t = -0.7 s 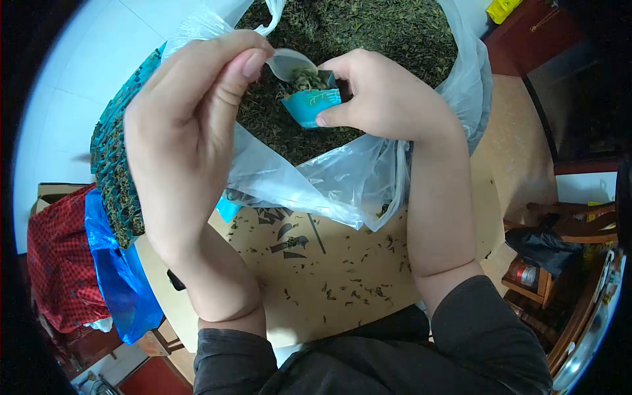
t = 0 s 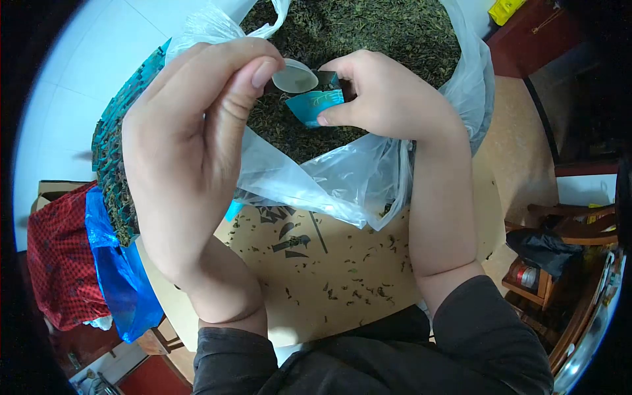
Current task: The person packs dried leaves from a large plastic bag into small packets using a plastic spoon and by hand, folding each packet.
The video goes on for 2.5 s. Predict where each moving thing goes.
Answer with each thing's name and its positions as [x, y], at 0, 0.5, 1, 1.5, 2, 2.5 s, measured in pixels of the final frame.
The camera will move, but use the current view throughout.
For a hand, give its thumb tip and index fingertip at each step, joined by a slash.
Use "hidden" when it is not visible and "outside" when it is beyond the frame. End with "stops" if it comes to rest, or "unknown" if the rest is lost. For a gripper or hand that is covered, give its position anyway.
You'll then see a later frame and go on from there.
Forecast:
translucent plastic spoon: [289, 74] [247, 71] [319, 97] [322, 128] [254, 88] [280, 47]
small teal foil packet: [315, 104] [315, 98] [339, 48] [331, 56] [324, 83] [321, 95]
left hand: [254, 68]/[256, 58] [185, 49]/[199, 48] [304, 95]/[297, 88] [312, 94]/[309, 108] [211, 57]/[228, 75] [249, 51]/[246, 48]
right hand: [327, 119]/[324, 102] [327, 120]/[326, 105] [340, 70]/[344, 55] [336, 71]/[340, 55] [329, 100]/[333, 86] [329, 108]/[333, 83]

